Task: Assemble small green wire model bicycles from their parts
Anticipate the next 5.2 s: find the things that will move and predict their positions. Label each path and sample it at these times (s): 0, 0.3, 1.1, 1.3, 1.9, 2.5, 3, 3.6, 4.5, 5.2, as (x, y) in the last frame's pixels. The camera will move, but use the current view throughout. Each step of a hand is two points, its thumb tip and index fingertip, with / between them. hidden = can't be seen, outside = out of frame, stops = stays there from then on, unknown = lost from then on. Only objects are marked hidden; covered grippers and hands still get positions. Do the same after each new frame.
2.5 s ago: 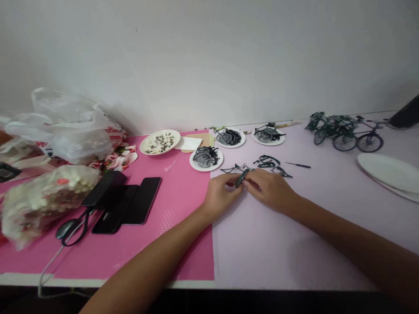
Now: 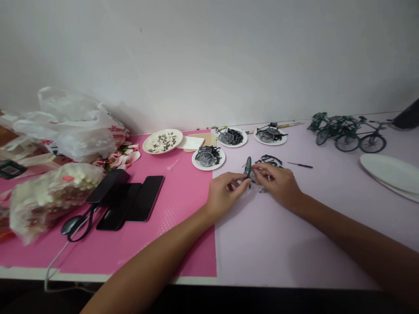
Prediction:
green model bicycle frame with front wheel: (247, 171) (247, 171) (248, 172) (248, 172) (247, 171) (248, 171) (248, 171) (245, 168) (234, 170) (240, 168)
left hand: (250, 181)/(247, 178) (249, 182)/(247, 179) (249, 182)/(247, 180) (249, 182)/(247, 179) (249, 182)/(247, 179) (248, 182)/(247, 180) (249, 182)/(247, 179) (245, 176)/(244, 174) (228, 159)/(228, 162) (244, 188)/(243, 176)
right hand: (254, 171)/(251, 170) (253, 172)/(251, 172) (254, 171)/(252, 172) (257, 172)/(252, 173) (256, 172)/(252, 174) (254, 172)/(252, 175) (256, 172)/(253, 173) (256, 169)/(254, 170) (246, 179)/(247, 170) (252, 171)/(249, 164)

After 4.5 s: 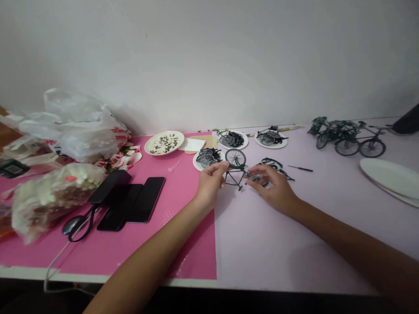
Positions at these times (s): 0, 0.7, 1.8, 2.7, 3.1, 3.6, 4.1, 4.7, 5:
black model bicycle chain loop: hidden hidden (281, 175) (278, 174) (280, 173) (284, 168) (287, 166) (288, 171) hidden
left hand: (229, 161)/(228, 164) (245, 190)/(244, 179) (243, 186)/(244, 183) (244, 186)/(244, 183) (244, 183)/(244, 184) (240, 181)/(242, 182) (238, 179)/(238, 186) (235, 179)/(234, 174) (241, 185)/(233, 182)
right hand: (246, 182)/(247, 173) (253, 173)/(250, 166) (274, 155)/(271, 153) (284, 179)/(277, 169) (285, 177)/(279, 169) (288, 173)/(280, 164) (288, 163)/(285, 164) (284, 160)/(280, 161) (274, 162)/(270, 158)

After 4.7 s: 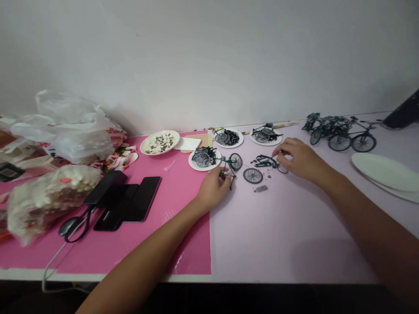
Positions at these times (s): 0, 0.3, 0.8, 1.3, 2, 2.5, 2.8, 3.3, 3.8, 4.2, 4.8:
left hand: (229, 177)/(229, 172) (236, 183)/(228, 180) (238, 173)/(238, 189) (238, 175)/(239, 182) (239, 175)/(238, 184) (238, 176)/(237, 185) (236, 176)/(236, 184) (245, 183)/(248, 184) (246, 184)/(249, 183) (246, 185)/(249, 182) (244, 185)/(248, 179)
right hand: (277, 157)/(274, 158) (267, 159)/(263, 155) (249, 176)/(247, 179) (249, 178)/(249, 178) (254, 182)/(253, 187) (250, 186)/(251, 191) (250, 174)/(250, 179) (247, 174)/(247, 178) stops

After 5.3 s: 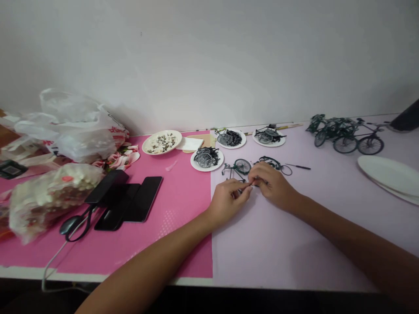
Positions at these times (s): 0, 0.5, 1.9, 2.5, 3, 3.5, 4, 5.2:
tiny dark pedal crank: (251, 184) hidden (248, 172) (246, 174) (247, 174) (250, 179) (246, 180) hidden
left hand: (250, 190)/(254, 187) (248, 184)/(247, 180) (238, 175)/(237, 175) (240, 175)/(237, 176) (239, 177)/(237, 178) (242, 182)/(240, 184) (240, 182)/(240, 184) (247, 189)/(249, 177)
right hand: (258, 179)/(253, 186) (261, 168)/(256, 173) (257, 171)/(249, 173) (257, 172)/(248, 175) (252, 175)/(249, 176) (255, 173)/(264, 188) (249, 177)/(261, 188) (272, 173)/(271, 174)

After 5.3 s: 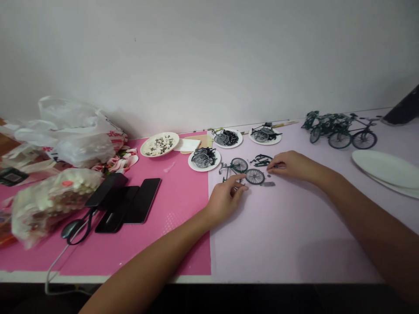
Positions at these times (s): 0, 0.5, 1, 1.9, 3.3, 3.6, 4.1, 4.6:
left hand: (245, 189)/(247, 176) (245, 189)/(247, 176) (245, 186)/(247, 188) (237, 170)/(234, 177) (238, 172)/(235, 177) (238, 174)/(235, 178) (238, 175)/(236, 179) (238, 178)/(238, 181)
right hand: (268, 171)/(268, 173) (268, 172)/(268, 174) (269, 174)/(268, 175) (247, 173)/(247, 174) (243, 177)/(244, 179) stops

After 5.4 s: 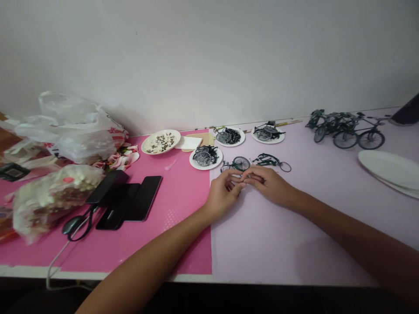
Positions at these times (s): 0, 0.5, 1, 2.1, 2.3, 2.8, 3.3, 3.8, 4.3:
left hand: (246, 184)/(242, 175) (239, 177)/(238, 171) (239, 176)/(238, 176) (239, 176)/(238, 175) (239, 176)/(238, 176) (239, 176)/(239, 176) (240, 177)/(240, 177) (242, 179)/(240, 173) (241, 181)/(238, 171)
right hand: (246, 180)/(242, 182) (248, 172)/(244, 166) (247, 174)/(245, 175) (247, 175)/(243, 177) (246, 175)/(244, 177) (247, 175)/(241, 178) (245, 178)/(242, 168) (250, 175)/(248, 165) (247, 175)/(243, 170)

